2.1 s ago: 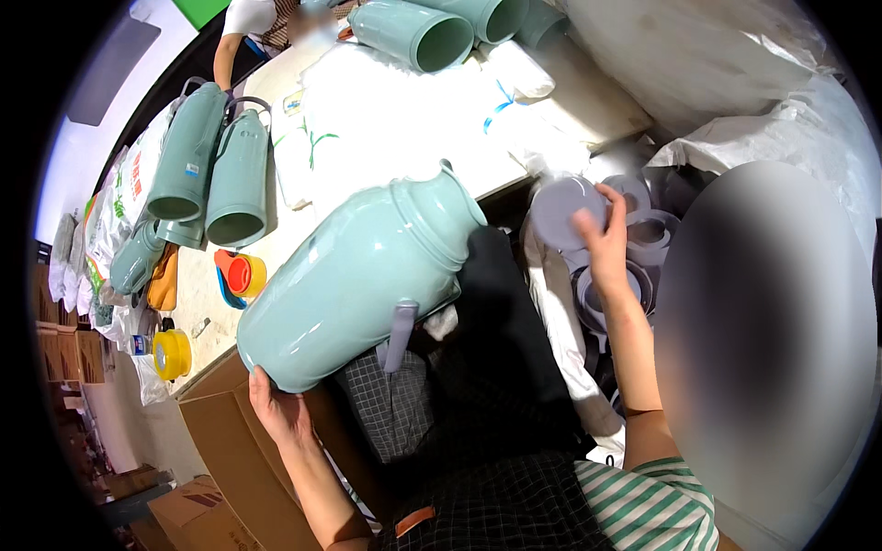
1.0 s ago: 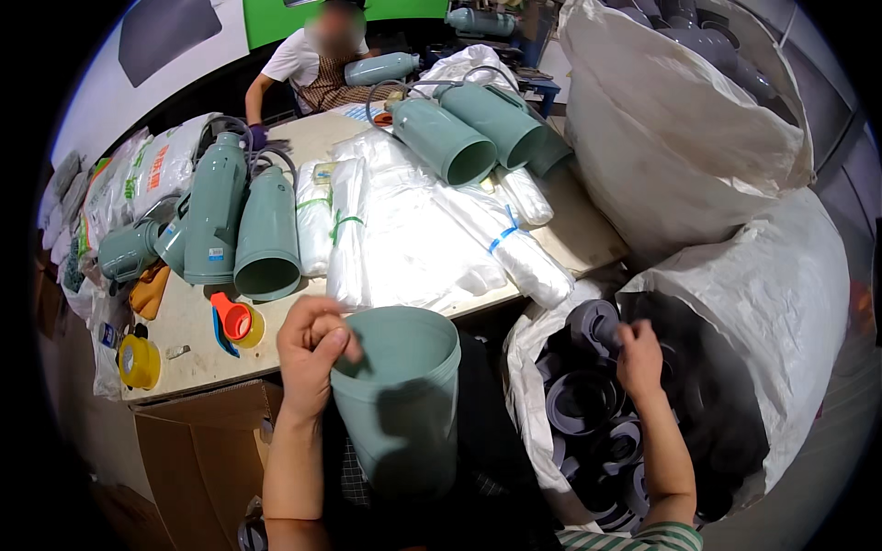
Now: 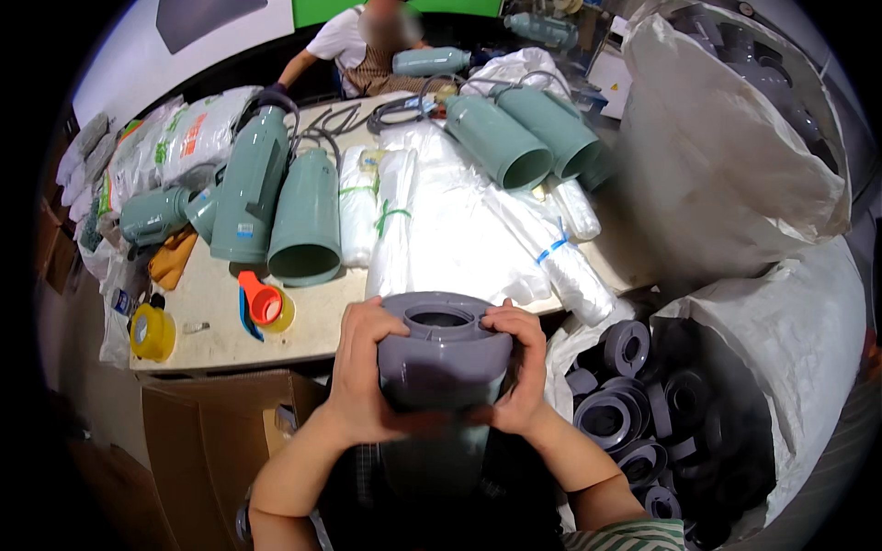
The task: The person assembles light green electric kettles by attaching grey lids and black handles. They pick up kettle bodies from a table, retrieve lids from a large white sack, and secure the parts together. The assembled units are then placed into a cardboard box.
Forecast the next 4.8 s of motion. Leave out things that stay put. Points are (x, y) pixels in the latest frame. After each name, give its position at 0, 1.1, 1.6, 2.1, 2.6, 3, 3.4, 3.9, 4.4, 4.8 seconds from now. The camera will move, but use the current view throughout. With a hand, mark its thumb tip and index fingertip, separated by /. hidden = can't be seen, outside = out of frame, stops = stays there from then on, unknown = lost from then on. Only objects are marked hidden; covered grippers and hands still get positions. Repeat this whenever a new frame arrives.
light green kettle body: (436, 448) (520, 439) (506, 433) (502, 435) (498, 439) (451, 384) (197, 457) (280, 463) (286, 477) (291, 487)
grey cup-shaped lid: hidden hidden hidden hidden hidden (406, 493) (287, 532) (257, 454) (271, 466) (282, 475)
grey ring-shaped kettle base: (441, 347) (592, 431) (597, 406) (595, 407) (593, 370) (455, 261) (149, 383) hidden hidden hidden
clear plastic bag: hidden hidden (479, 299) (491, 303) (558, 312) (447, 373) (215, 466) (281, 462) (286, 476) (291, 487)
left hand: (438, 404)/(405, 326) (501, 401)/(503, 401) (476, 283)/(473, 292) (487, 290)/(489, 302) (509, 327)/(507, 318) (414, 534)/(405, 528) (371, 517)/(370, 503) (222, 472)/(221, 460) (309, 466)/(294, 458) (297, 499)/(293, 492)
right hand: (454, 409)/(497, 325) (642, 356)/(615, 375) (489, 320)/(487, 307) (527, 309)/(524, 307) (615, 332)/(619, 314) (479, 449)/(468, 433) (292, 482)/(280, 450) (461, 432)/(455, 430) (456, 409)/(451, 405) (511, 178)/(540, 183)

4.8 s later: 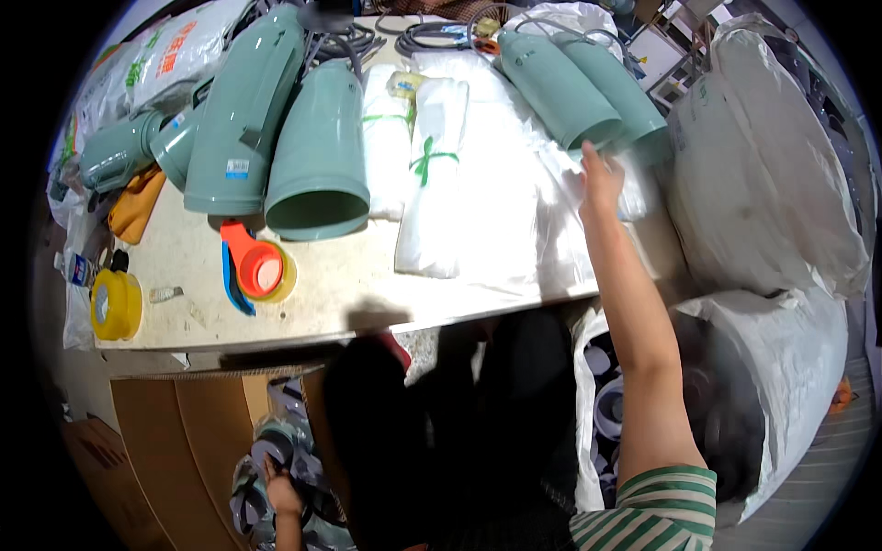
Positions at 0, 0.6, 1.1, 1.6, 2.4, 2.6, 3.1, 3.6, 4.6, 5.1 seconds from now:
light green kettle body: (558, 91) (721, 318) (526, 454) (449, 362) (453, 384) (444, 382) (455, 377) (466, 375) (533, 428) (539, 466)
grey ring-shaped kettle base: hidden hidden hidden hidden hidden hidden hidden hidden (657, 379) (583, 362)
left hand: (291, 479)/(285, 470) (377, 455)/(342, 437) (462, 450)/(448, 419) (350, 402)/(355, 380) (354, 417)/(354, 393) (348, 413)/(351, 395) (349, 406)/(352, 387) (356, 413)/(360, 395) (556, 395)/(534, 314) (560, 426)/(493, 262)
right hand: (583, 144)/(602, 155) (669, 408)/(713, 377) (617, 376)/(627, 354) (600, 360)/(596, 348) (582, 371)/(568, 351) (592, 379)/(574, 355) (644, 372)/(651, 334) (666, 374)/(683, 338) (682, 365)/(692, 358) (623, 413)/(632, 302)

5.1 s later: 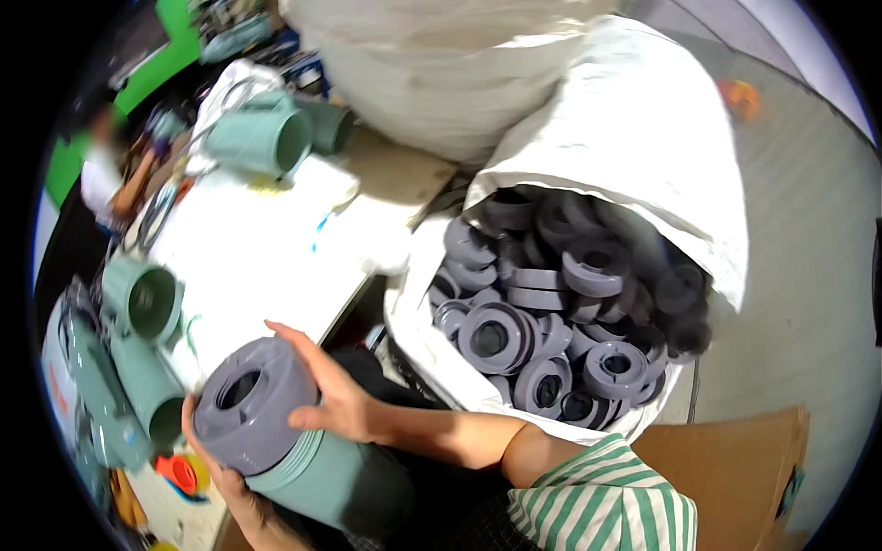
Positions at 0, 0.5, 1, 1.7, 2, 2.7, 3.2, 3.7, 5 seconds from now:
light green kettle body: (331, 479) (330, 476) (331, 473) (335, 468) (350, 462) (379, 421) (380, 429) (391, 436) outside
grey ring-shaped kettle base: (254, 404) (277, 400) (281, 394) (298, 387) (349, 382) (444, 356) (437, 353) (431, 340) hidden
clear plastic bag: hidden hidden hidden hidden hidden (312, 310) (295, 314) (328, 288) outside
left hand: (234, 459)/(196, 385) (261, 459)/(219, 401) (302, 425)/(250, 407) (233, 384)/(272, 385) (270, 419)/(277, 400) (306, 318)/(308, 326) (277, 319)/(284, 318) (312, 378)/(309, 360) outside
right hand: (286, 422)/(277, 323) (312, 427)/(304, 345) (319, 429)/(302, 371) (317, 421)/(303, 375) (397, 352)/(400, 349) (386, 276)/(377, 292) (322, 355)/(310, 304) (413, 278)/(409, 263) (350, 457)/(349, 456)

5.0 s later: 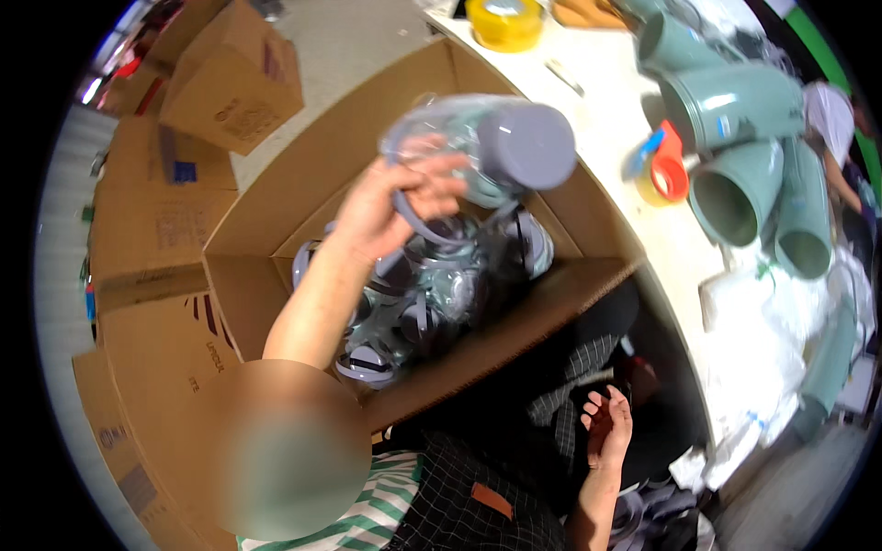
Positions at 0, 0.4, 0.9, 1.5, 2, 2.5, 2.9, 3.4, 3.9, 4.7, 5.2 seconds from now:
light green kettle body: (455, 149) (412, 177) (401, 199) hidden hidden hidden hidden hidden hidden (447, 266) (447, 266)
light green kettle body: (803, 209) (803, 209) (803, 209) (719, 229) (674, 232) (656, 326) (643, 351) (627, 347) (632, 400) (621, 420) (618, 407)
grey cup-shaped lid: (531, 146) (400, 139) (388, 192) hidden hidden hidden hidden hidden hidden (438, 240) (438, 240)
grey cup-shaped lid: hidden hidden hidden hidden hidden hidden (691, 502) (631, 488) hidden hidden hidden
grey ring-shaped kettle base: hidden hidden hidden hidden hidden hidden hidden hidden (648, 513) (745, 442) (742, 438)
clear plastic bag: (448, 145) (415, 177) (407, 194) hidden hidden hidden hidden hidden hidden (453, 264) (453, 264)
left hand: (416, 175)/(440, 140) (359, 150)/(365, 140) (374, 182)/(387, 181) (692, 329)/(704, 320) (625, 227)/(616, 202) (636, 294)/(634, 269) (649, 308)/(651, 295) (689, 330)/(690, 295) (760, 431)/(750, 418) (744, 465)/(771, 386) (705, 453)/(760, 412)
right hand: (613, 397)/(608, 385) (595, 414)/(592, 407) (788, 284)/(815, 283) (785, 388)/(814, 381) (670, 466)/(684, 454) (626, 462)/(634, 455) (693, 514)/(701, 491) (646, 499)/(651, 477) (666, 521)/(670, 527) (735, 497)/(757, 440) (715, 468)/(750, 447)

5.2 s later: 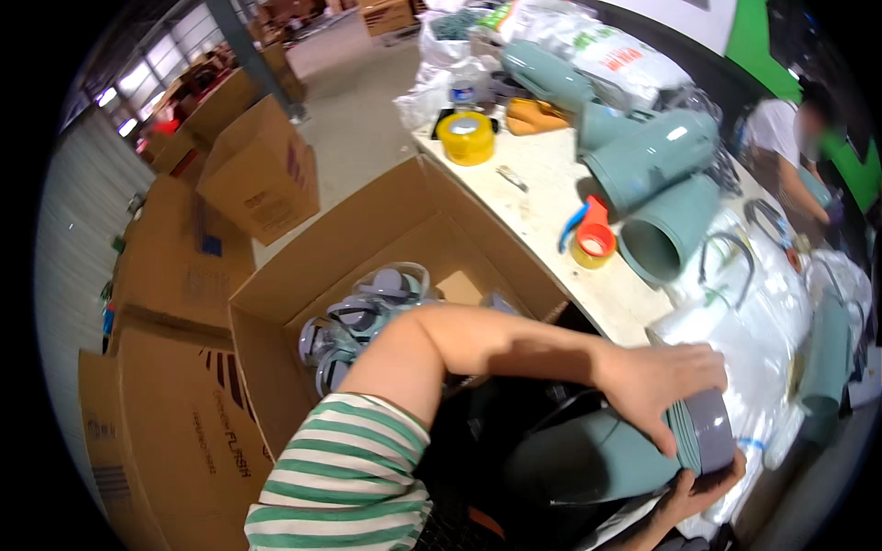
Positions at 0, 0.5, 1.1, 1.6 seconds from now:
light green kettle body: (599, 457) (644, 452) (641, 466) (649, 479)
grey ring-shaped kettle base: (708, 430) (720, 404) (706, 411) (706, 465)
left hand: (662, 451)/(712, 393) (724, 383)/(721, 336) (651, 443)/(712, 364) (669, 364)/(669, 355)
right hand: (687, 469)/(734, 443) (748, 454)/(751, 409) (658, 453)/(735, 432) (718, 513)/(718, 509)

